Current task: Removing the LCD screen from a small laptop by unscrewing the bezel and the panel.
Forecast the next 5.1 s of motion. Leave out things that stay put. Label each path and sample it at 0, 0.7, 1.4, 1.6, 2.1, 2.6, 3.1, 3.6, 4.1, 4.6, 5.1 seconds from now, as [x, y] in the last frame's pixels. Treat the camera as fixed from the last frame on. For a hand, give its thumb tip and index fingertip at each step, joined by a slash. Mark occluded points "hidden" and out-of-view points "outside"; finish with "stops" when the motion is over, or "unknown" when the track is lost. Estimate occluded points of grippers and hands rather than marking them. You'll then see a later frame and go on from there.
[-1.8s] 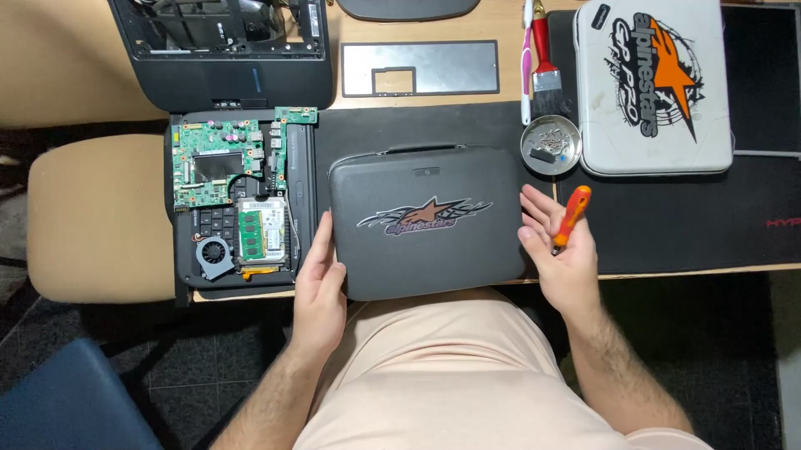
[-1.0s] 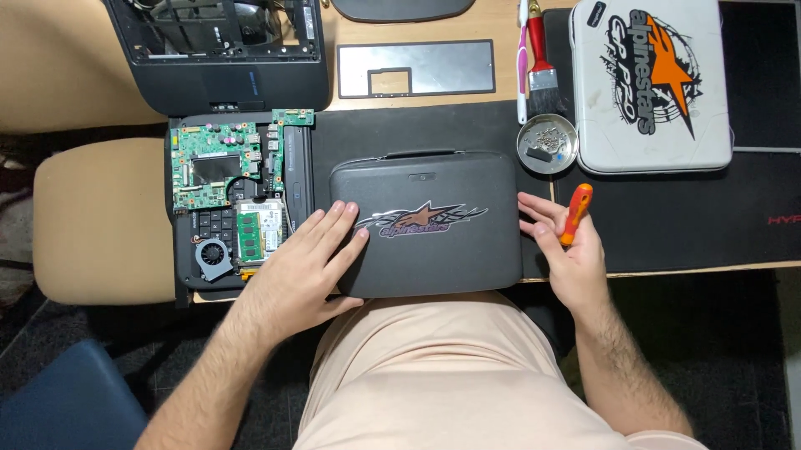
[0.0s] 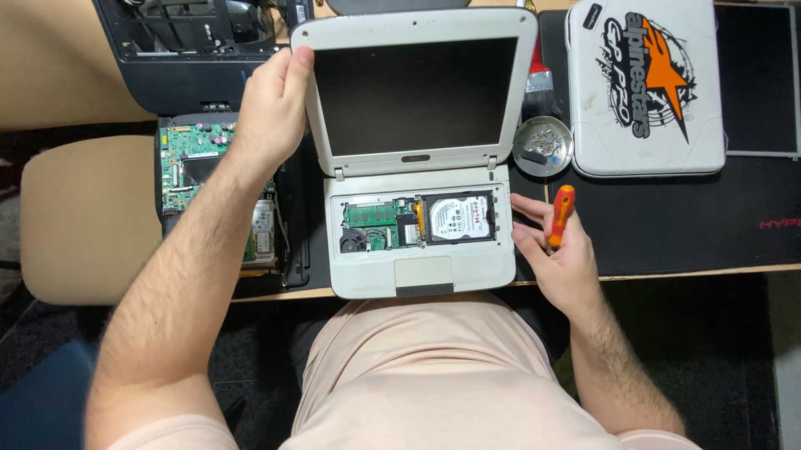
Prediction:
small white laptop with dark stickered lid: [418, 175] [411, 211] [437, 299] [439, 315] [434, 313] [434, 309] [437, 306] stops
red and orange screwdriver: [561, 220] [582, 203] [569, 219] [567, 238] [538, 241] [540, 214] [542, 160] [536, 163] [539, 163] [540, 169] [543, 170]
left hand: [304, 48]/[300, 91] [294, 171]/[316, 169] [332, 251]/[354, 247] [343, 276]/[351, 276] [355, 279]/[332, 253] [360, 255]/[359, 246] [387, 246]/[387, 217] [389, 244]/[388, 214] [392, 241]/[392, 213] [368, 237]/[370, 212] [371, 236]/[372, 219]
right hand: [516, 229]/[523, 198] [546, 214]/[565, 218] [535, 240]/[560, 233] [530, 263]/[557, 255] [510, 267]/[526, 256] [533, 221]/[535, 230] [530, 167]/[574, 131] [522, 166]/[558, 145] [525, 166]/[561, 148] [525, 173]/[556, 155] [540, 166]/[565, 156]

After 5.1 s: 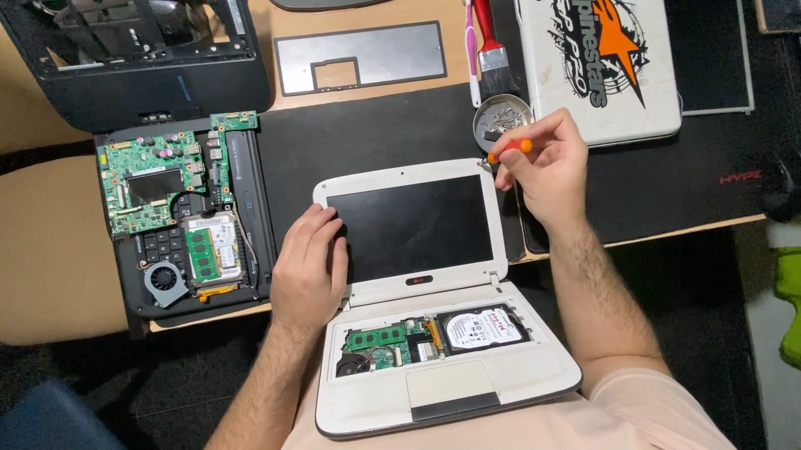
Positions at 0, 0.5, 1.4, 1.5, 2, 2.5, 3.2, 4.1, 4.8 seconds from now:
red and orange screwdriver: [507, 153] [503, 151] [501, 140] [503, 141] [504, 144] [501, 137] [507, 133] [513, 135] [535, 123]
right hand: [503, 148]/[528, 136] [505, 141]/[517, 132] [525, 121]/[495, 114] [523, 127]/[508, 112] [504, 132]/[520, 129] [521, 122]/[500, 110] [515, 125]/[503, 107] [524, 125]/[515, 110] [554, 110]/[543, 109]

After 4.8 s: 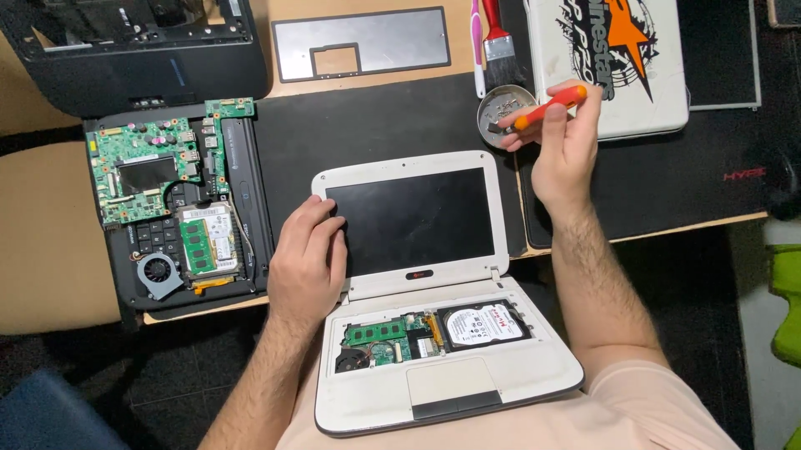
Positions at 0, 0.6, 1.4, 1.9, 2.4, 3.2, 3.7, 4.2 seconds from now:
red and orange screwdriver: [541, 114] [571, 81] [330, 139] [316, 159] [288, 214] [258, 178] [300, 134] [313, 141]
left hand: [336, 229]/[340, 219] [336, 231]/[340, 218] [339, 226]/[327, 201] stops
right hand: [561, 101]/[549, 99] [544, 81]/[545, 82] [325, 153]/[322, 117] [320, 172]/[302, 140] [330, 154]/[294, 158] [270, 180]/[246, 167] [295, 153]/[293, 135] [306, 141]/[300, 118]

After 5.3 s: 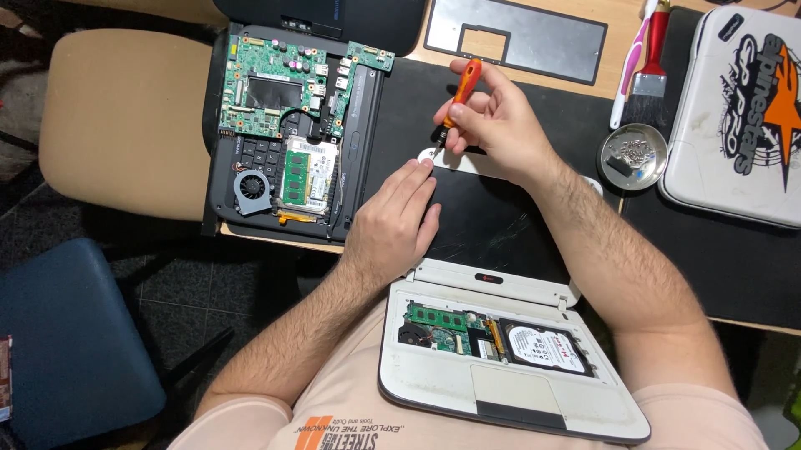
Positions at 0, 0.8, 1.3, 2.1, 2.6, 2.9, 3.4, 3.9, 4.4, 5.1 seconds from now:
red and orange screwdriver: [458, 103] [459, 106] [456, 107] [435, 135] [448, 134] [438, 138] [441, 133] stops
right hand: [452, 109]/[450, 67] [458, 111]/[445, 67] [445, 119]/[450, 81] [419, 147]/[446, 126] [431, 134]/[457, 121] [445, 126]/[446, 110] [447, 113]/[435, 122] [453, 111]/[431, 98] [440, 122]/[437, 108] [443, 117]/[430, 112]

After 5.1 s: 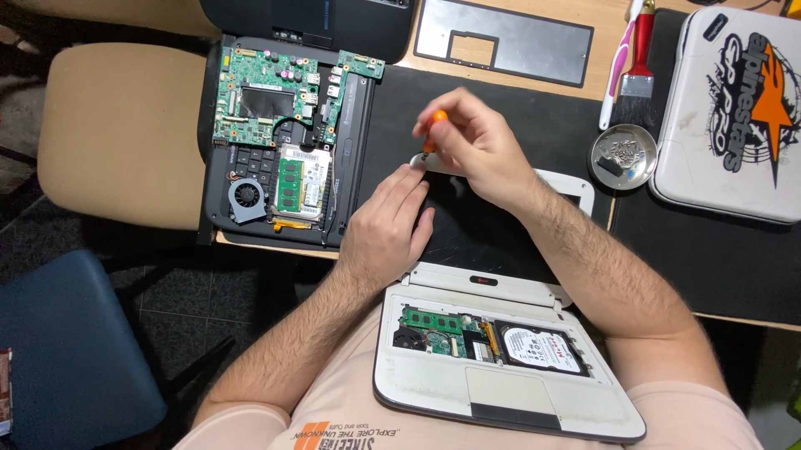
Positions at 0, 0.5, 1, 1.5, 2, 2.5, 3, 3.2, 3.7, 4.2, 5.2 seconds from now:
red and orange screwdriver: [433, 132] [446, 119] [458, 126] [460, 128] [641, 109] [716, 131] [549, 197] [504, 229] [479, 250] [478, 258] [444, 263]
left hand: [434, 206]/[428, 183] [426, 206]/[427, 182] [427, 205]/[428, 182] [427, 206]/[428, 181] [431, 206]/[430, 182] [430, 204]/[429, 181] [475, 225]/[475, 187] [487, 247]/[496, 213] [462, 247]/[469, 241] [460, 255]/[467, 252] [403, 260]/[409, 221]
right hand: [432, 123]/[420, 118] [441, 112]/[443, 100] [459, 117]/[462, 110] [464, 114]/[468, 110] [624, 103]/[648, 89] [701, 121]/[696, 128] [535, 206]/[562, 177] [504, 235]/[514, 217] [507, 266]/[514, 239] [509, 268]/[512, 251] [440, 270]/[436, 248]

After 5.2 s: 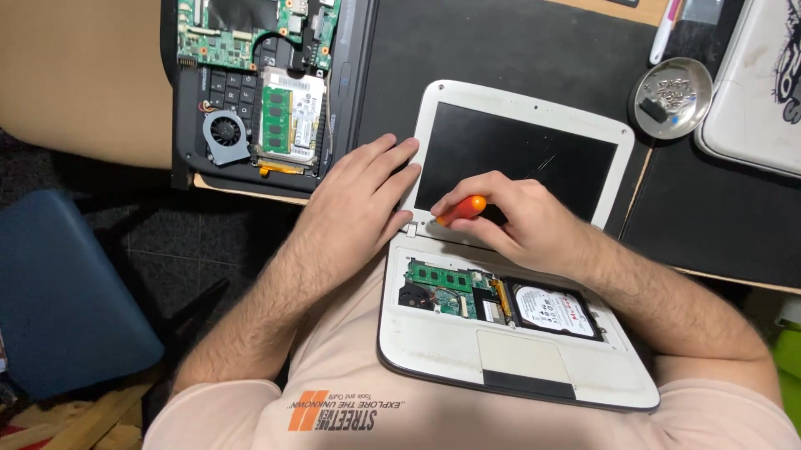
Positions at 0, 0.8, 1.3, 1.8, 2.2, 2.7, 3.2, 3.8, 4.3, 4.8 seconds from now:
red and orange screwdriver: [458, 212] [446, 229] [433, 231] [432, 233] [431, 223] [436, 226] [439, 225] [436, 212] [516, 181] [780, 95]
left hand: [409, 207]/[418, 163] [406, 213]/[415, 168] [409, 213]/[414, 167] [405, 214]/[416, 166] [406, 213]/[415, 165] [407, 214]/[416, 166] [410, 213]/[417, 167] [407, 215]/[418, 168] [409, 215]/[416, 170] [416, 193]/[415, 165]
right hand: [453, 220]/[449, 196] [444, 233]/[427, 223] [441, 229]/[412, 233] [428, 246]/[416, 234] [436, 228]/[410, 225] [437, 234]/[416, 213] [431, 240]/[419, 222] [433, 240]/[412, 202] [535, 173]/[508, 163] [744, 84]/[753, 84]

